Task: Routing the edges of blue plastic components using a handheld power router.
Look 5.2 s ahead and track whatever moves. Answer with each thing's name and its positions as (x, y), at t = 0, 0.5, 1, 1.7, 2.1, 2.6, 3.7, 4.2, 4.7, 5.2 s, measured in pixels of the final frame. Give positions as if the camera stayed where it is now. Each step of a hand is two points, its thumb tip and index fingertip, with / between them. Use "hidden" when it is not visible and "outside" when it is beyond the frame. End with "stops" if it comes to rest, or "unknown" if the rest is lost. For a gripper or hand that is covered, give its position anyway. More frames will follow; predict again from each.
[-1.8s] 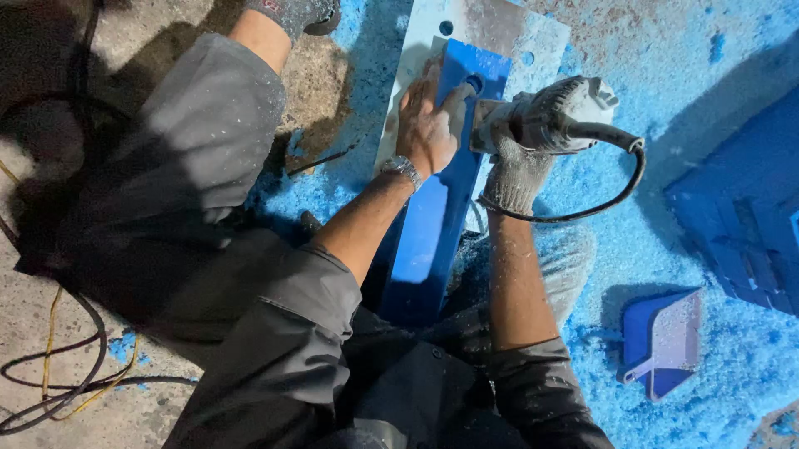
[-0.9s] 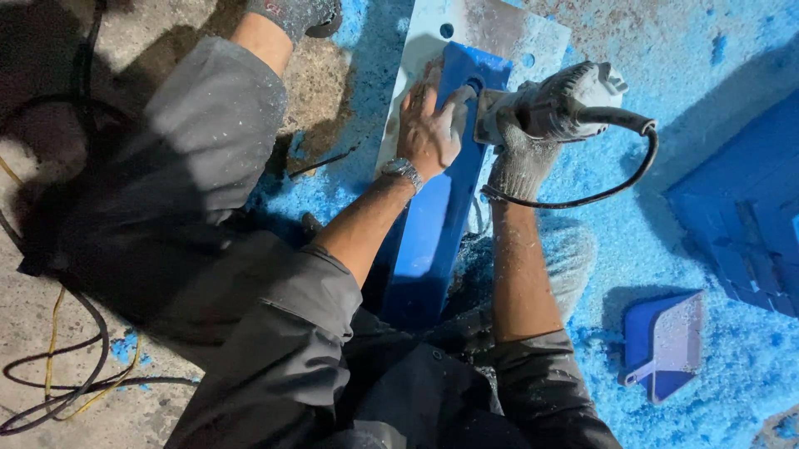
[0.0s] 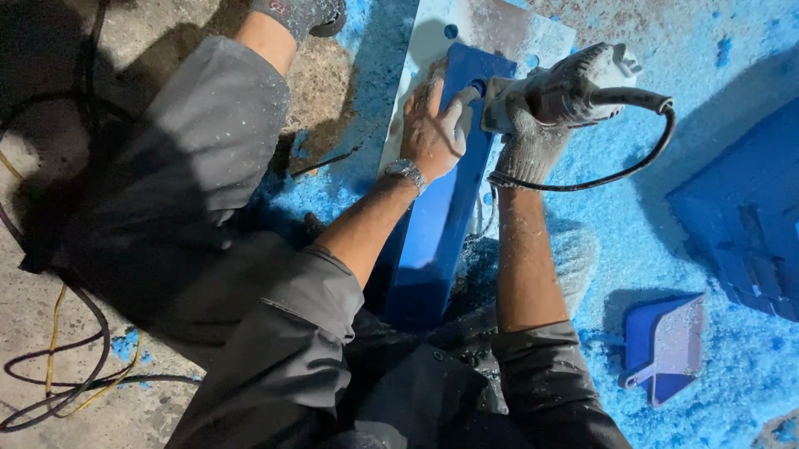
handheld power router: (561, 92) (565, 80) (564, 71) (569, 60) (571, 52) (574, 41) (555, 116) (566, 34) (634, 202) (613, 269)
blue plastic bar with two holes: (448, 187) (447, 187) (444, 187) (443, 189) (442, 187) (442, 188) (446, 185) (443, 188) (450, 196) (469, 196)
left hand: (455, 127)/(467, 89) (456, 124)/(461, 95) (457, 124)/(463, 98) (459, 122)/(462, 98) (459, 120)/(463, 96) (459, 120)/(465, 94) (450, 121)/(466, 86) (459, 114)/(465, 91) (475, 179)/(469, 129) (491, 216)/(489, 148)
right hand: (512, 99)/(537, 76) (516, 90)/(536, 71) (516, 80)/(539, 61) (520, 71)/(543, 56) (521, 65)/(551, 48) (525, 60)/(574, 36) (506, 122)/(539, 96) (536, 37)/(573, 15) (656, 205)/(653, 190) (636, 281)/(629, 257)

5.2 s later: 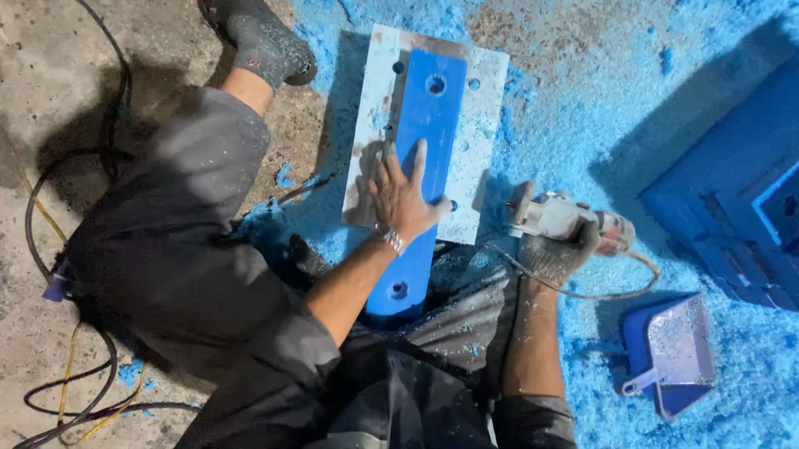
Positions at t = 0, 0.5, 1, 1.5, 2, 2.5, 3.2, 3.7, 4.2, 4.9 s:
handheld power router: (572, 222) (578, 228) (579, 229) (587, 231) (587, 233) (592, 231) (587, 222) (540, 218) stops
blue plastic bar with two holes: (417, 185) (429, 156) (418, 155) (409, 150) (404, 136) (406, 134) (398, 127) (388, 131) stops
gray metal base plate with holes: (426, 135) (422, 134) (418, 134) (410, 142) stops
left hand: (445, 199)/(419, 138) (470, 232)/(484, 194) (442, 273)/(434, 266) (379, 251)/(364, 234) (347, 199)/(342, 193) (471, 196)/(498, 136) (465, 190)/(490, 121) (462, 186)/(493, 123) (460, 149)/(485, 125) (462, 149)/(484, 126)
right hand: (595, 227)/(584, 207) (595, 230)/(586, 209) (603, 234)/(597, 218) (615, 243)/(600, 214) (619, 245)/(602, 212) (619, 241)/(609, 215) (586, 223)/(605, 203) (506, 228)/(541, 215) (500, 221)/(525, 208) (504, 218)/(534, 210)

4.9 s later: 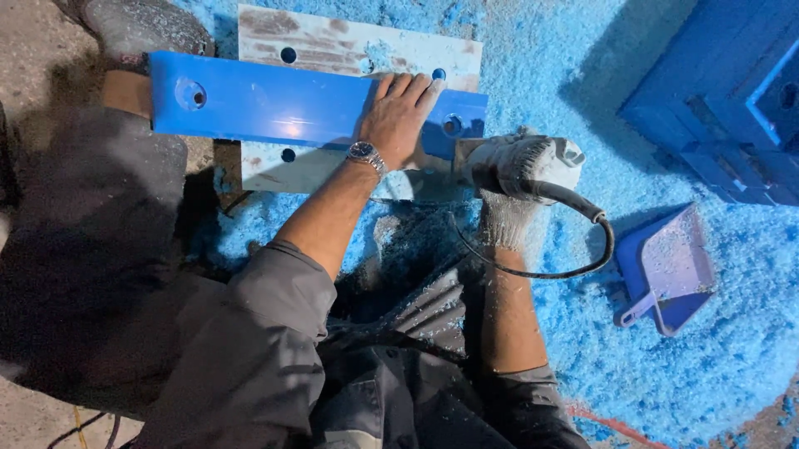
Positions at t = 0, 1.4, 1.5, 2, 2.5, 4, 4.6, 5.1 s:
handheld power router: (519, 165) (528, 154) (528, 153) (529, 146) (530, 138) (533, 110) (533, 97) (531, 87)
left hand: (417, 113)/(437, 80) (424, 144)/(437, 77) (423, 148)/(438, 76) (418, 152)/(437, 76) (418, 148)/(433, 82) (427, 164)/(431, 83) (420, 157)/(429, 86) (424, 158)/(428, 87)
right hand: (480, 178)/(513, 162) (487, 174)/(513, 154) (486, 167)/(515, 147) (485, 157)/(514, 132) (487, 148)/(518, 127) (486, 115)/(525, 85) (488, 106)/(520, 85) (484, 96)/(511, 72)

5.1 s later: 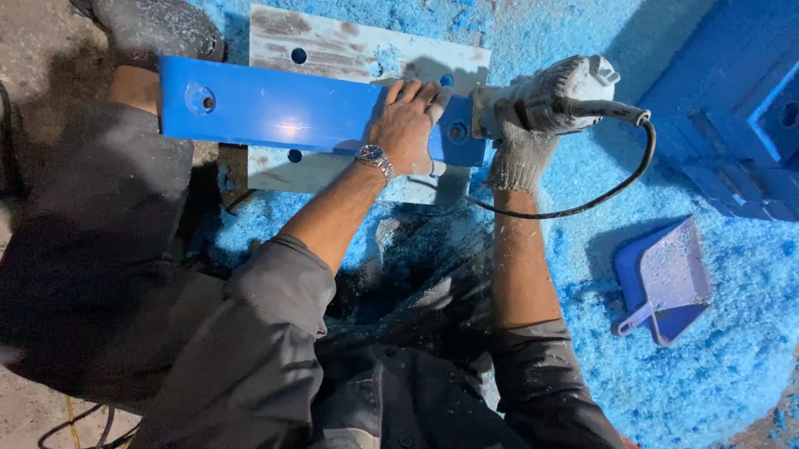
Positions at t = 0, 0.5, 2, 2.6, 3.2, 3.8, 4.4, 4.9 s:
handheld power router: (546, 101) (548, 94) (520, 180) (531, 179) (532, 179) (537, 177) (543, 154) (551, 97)
left hand: (433, 163)/(443, 92) (424, 157)/(441, 98) (434, 169)/(449, 92) (428, 119)/(452, 90) (428, 119)/(449, 89) (425, 127)/(451, 90) (430, 163)/(444, 97) (424, 159)/(444, 100)
right hand: (499, 106)/(527, 85) (502, 99)/(531, 78) (483, 185)/(509, 170) (492, 175)/(525, 157) (493, 178)/(525, 157) (498, 176)/(527, 160) (501, 155)/(538, 132) (509, 102)/(541, 79)

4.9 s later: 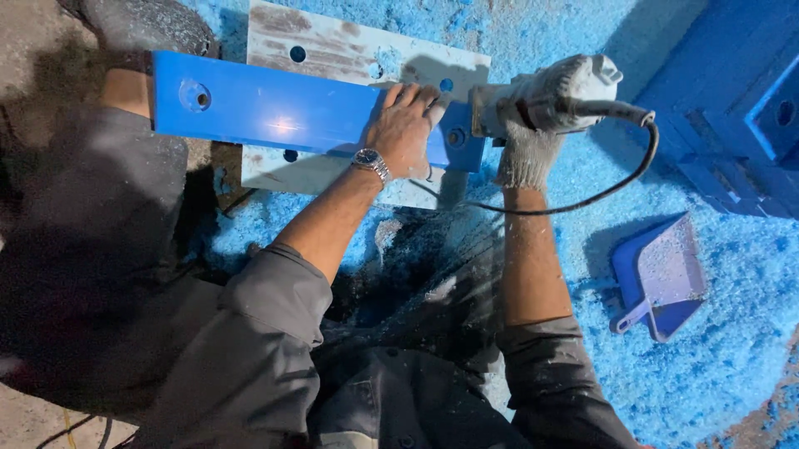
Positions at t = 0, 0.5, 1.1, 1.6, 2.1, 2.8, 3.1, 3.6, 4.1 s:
handheld power router: (546, 101) (580, 172) (579, 218) (578, 226) (576, 218) (540, 237) (492, 215) (485, 203) (469, 197)
blue plastic bar with two holes: (322, 114) (324, 114) (343, 110) (369, 103) (375, 117) (376, 100) (380, 90) (388, 93) (387, 91)
gray metal base plate with holes: (363, 107) (363, 107) (380, 116) (368, 107) (379, 120) (371, 108) stops
left hand: (420, 162)/(440, 103) (435, 184)/(445, 128) (405, 200)/(405, 206) (318, 186)/(322, 191) (310, 179)/(304, 169) (390, 179)/(342, 131) (390, 162)/(344, 110) stops
right hand: (504, 105)/(536, 83) (573, 168)/(568, 140) (598, 219)/(593, 198) (600, 230)/(590, 210) (597, 221)/(591, 200) (540, 247)/(554, 210) (473, 230)/(499, 195) (458, 214)/(476, 196) (444, 209)/(461, 189)

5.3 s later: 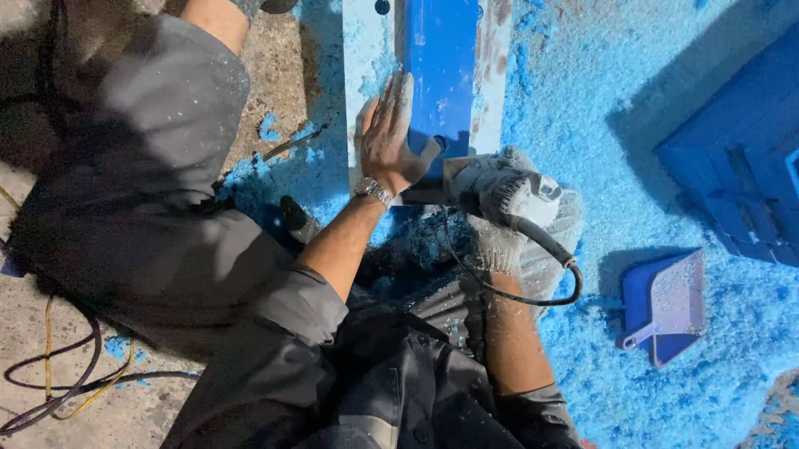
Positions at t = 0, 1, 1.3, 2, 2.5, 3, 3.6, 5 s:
handheld power router: (501, 191) (504, 185) (503, 179) (505, 172) (505, 167) (505, 157) (505, 146) (506, 112)
left hand: (431, 141)/(403, 74) (433, 140)/(401, 77) (432, 142)/(397, 81) (429, 141)/(397, 83) (429, 141)/(400, 83) (427, 140)/(399, 83) (421, 148)/(397, 81) (418, 151)/(394, 82)
right hand: (468, 201)/(486, 187) (468, 197)/(488, 182) (465, 189)/(487, 177) (465, 183)/(489, 165) (462, 178)/(495, 155) (464, 173)/(489, 152) (465, 158)/(490, 139) (464, 123)/(496, 98)

